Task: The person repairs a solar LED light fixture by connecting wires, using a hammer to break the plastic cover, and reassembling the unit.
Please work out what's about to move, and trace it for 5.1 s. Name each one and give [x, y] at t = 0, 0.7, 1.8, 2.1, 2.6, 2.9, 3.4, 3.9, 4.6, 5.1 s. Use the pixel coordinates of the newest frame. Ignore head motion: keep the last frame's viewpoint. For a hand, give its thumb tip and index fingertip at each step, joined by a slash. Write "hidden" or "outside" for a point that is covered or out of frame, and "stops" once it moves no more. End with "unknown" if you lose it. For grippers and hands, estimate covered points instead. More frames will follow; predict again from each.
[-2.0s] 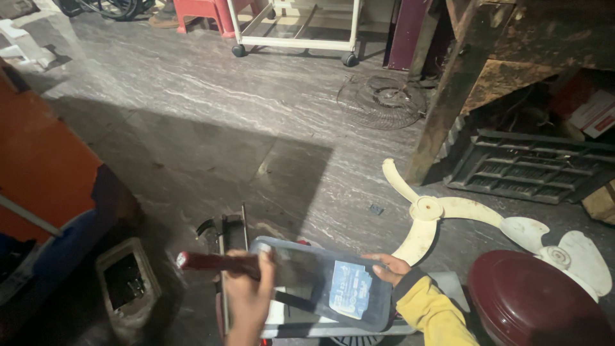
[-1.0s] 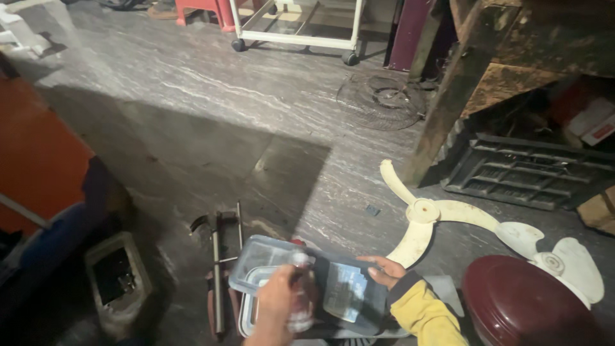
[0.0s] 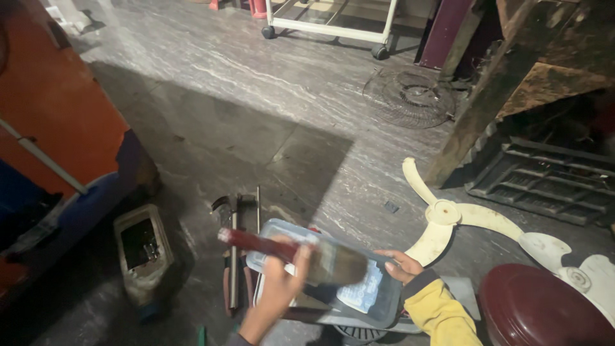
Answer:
red-handled paintbrush: [300, 255] [271, 252] [282, 265] [277, 288] [236, 312] [302, 316] [304, 309] [265, 277] [269, 267] [272, 257]
left hand: [308, 252]/[298, 247] [272, 242]/[267, 245] [295, 282]/[289, 248] [292, 289]/[285, 278] [249, 324]/[245, 320] [297, 332]/[289, 329] [313, 335]/[319, 322] [270, 309]/[274, 286] [274, 275]/[274, 257] [284, 266]/[276, 247]

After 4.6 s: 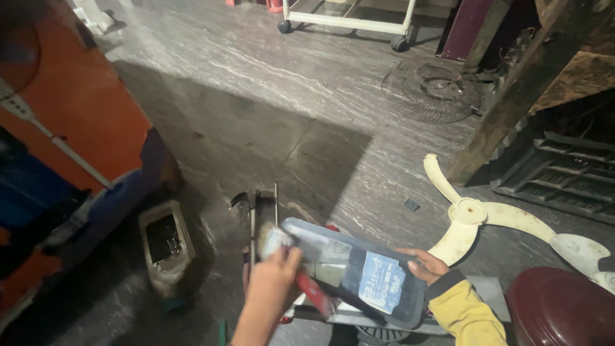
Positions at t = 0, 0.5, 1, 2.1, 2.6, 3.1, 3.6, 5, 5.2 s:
red-handled paintbrush: [291, 264] [295, 255] [292, 263] [343, 296] [262, 260] [257, 302] [226, 286] stops
black LED lamp cover with clear window: [348, 272] [347, 274] [346, 273] [342, 270] [346, 272] [342, 271] [344, 270] [356, 256] [357, 257]
left hand: [296, 272]/[296, 255] [306, 263]/[299, 245] [300, 268]/[294, 252] [344, 296]/[345, 292] [271, 266]/[270, 247] [255, 266]/[257, 249] [275, 270]/[286, 239] [289, 222]/[282, 224] [292, 225]/[285, 222]
right hand: [402, 259]/[388, 246] [400, 258]/[386, 245] [401, 260]/[388, 247] [401, 259]/[388, 246] [402, 259]/[389, 248] [400, 259]/[387, 251] [399, 255]/[384, 248] [434, 235]/[414, 239] [430, 236]/[411, 241]

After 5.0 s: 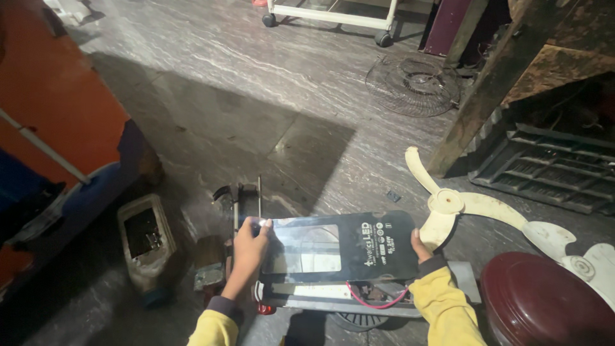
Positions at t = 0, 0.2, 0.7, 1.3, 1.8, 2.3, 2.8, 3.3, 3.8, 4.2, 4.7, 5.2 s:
red-handled paintbrush: [208, 281] [208, 281] [207, 271] [209, 283] [176, 271] [186, 250] [208, 257] [243, 298] [259, 311] [276, 305] [248, 285] [284, 280]
black LED lamp cover with clear window: [338, 247] [339, 248] [335, 251] [334, 249] [336, 247] [337, 247] [340, 246] [338, 248] [338, 244] [339, 239] [335, 239] [333, 235]
left hand: [272, 215]/[265, 217] [274, 218]/[268, 215] [209, 293]/[228, 261] [216, 308]/[237, 283] [194, 256]/[192, 238] [197, 236]/[181, 239] [230, 245]/[221, 241] [255, 290]/[253, 281] [262, 301]/[262, 291] [290, 302]/[286, 296] [251, 280]/[246, 273] [297, 272]/[288, 268]
right hand: [414, 226]/[396, 230] [410, 227]/[392, 232] [408, 225]/[396, 235] [405, 222]/[393, 236] [409, 228]/[405, 245] [402, 231]/[396, 236] [402, 233]/[398, 237] [406, 236]/[398, 242] [406, 240]/[400, 243] [406, 240]/[402, 241] [402, 239]/[398, 238] [393, 234]/[391, 233]

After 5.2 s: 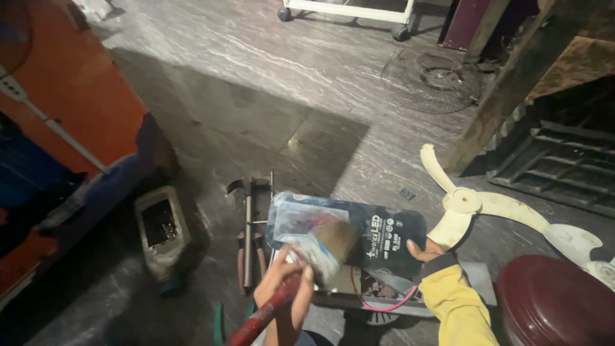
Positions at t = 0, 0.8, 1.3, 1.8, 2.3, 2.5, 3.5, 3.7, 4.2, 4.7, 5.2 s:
red-handled paintbrush: [298, 277] [273, 273] [271, 271] [280, 269] [249, 262] [291, 295] [295, 280] [296, 282] [307, 287] [305, 274] [302, 280]
left hand: [310, 269]/[302, 264] [280, 280]/[281, 266] [282, 270]/[275, 261] [299, 265]/[293, 256] [261, 262]/[259, 255] [289, 307]/[290, 298] [301, 292]/[299, 280] [295, 307]/[300, 297] [305, 302]/[301, 293] [303, 276]/[304, 262] [307, 284]/[308, 267]
right hand: [408, 234]/[406, 232] [410, 234]/[408, 231] [409, 237]/[405, 230] [402, 243]/[400, 224] [398, 245]/[402, 220] [395, 245]/[403, 215] [393, 243]/[402, 217] [392, 243]/[405, 215] [394, 239]/[405, 214] [399, 245]/[402, 222] [403, 246]/[410, 222]

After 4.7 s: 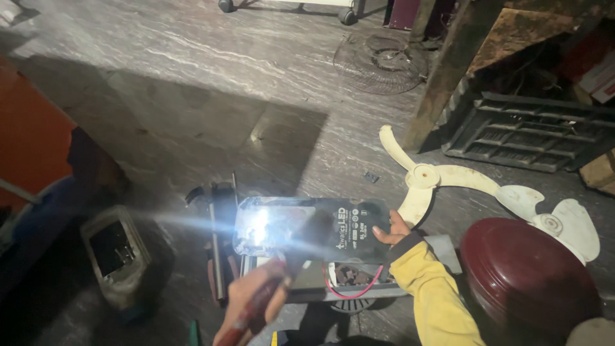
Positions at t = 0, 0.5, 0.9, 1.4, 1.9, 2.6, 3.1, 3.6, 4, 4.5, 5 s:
red-handled paintbrush: [279, 274] [273, 280] [302, 278] [309, 289] [292, 271] [245, 296] [165, 302] [155, 296] [155, 294] [158, 305] [170, 289]
left hand: [277, 275]/[276, 262] [281, 284]/[281, 266] [284, 309]/[291, 296] [317, 280]/[317, 273] [304, 271]/[304, 263] [251, 297]/[246, 289] [180, 282]/[187, 291] [169, 277]/[175, 278] [176, 280]/[176, 281] [170, 272]/[193, 277] [300, 306]/[314, 274]

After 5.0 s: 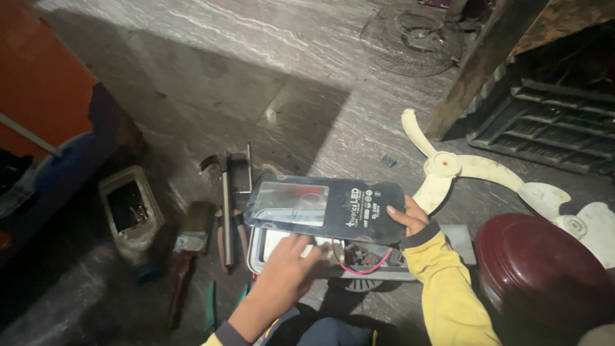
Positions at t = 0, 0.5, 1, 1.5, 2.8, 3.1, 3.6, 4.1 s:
black LED lamp cover with clear window: [326, 210] [326, 207] [285, 165] [234, 193] [249, 211] [274, 220] [266, 201] [247, 218]
left hand: [306, 281]/[323, 252] [301, 244]/[330, 178] [298, 208]/[288, 144] [262, 228]/[227, 179] [274, 239]/[246, 198] [293, 249]/[267, 206] [298, 224]/[266, 186] [276, 231]/[248, 196]
right hand: [390, 210]/[384, 191] [389, 206]/[382, 187] [391, 205]/[390, 187] [344, 240]/[337, 217] [334, 228]/[327, 226] [335, 223]/[335, 221] [337, 225]/[333, 221] [333, 228]/[327, 223]

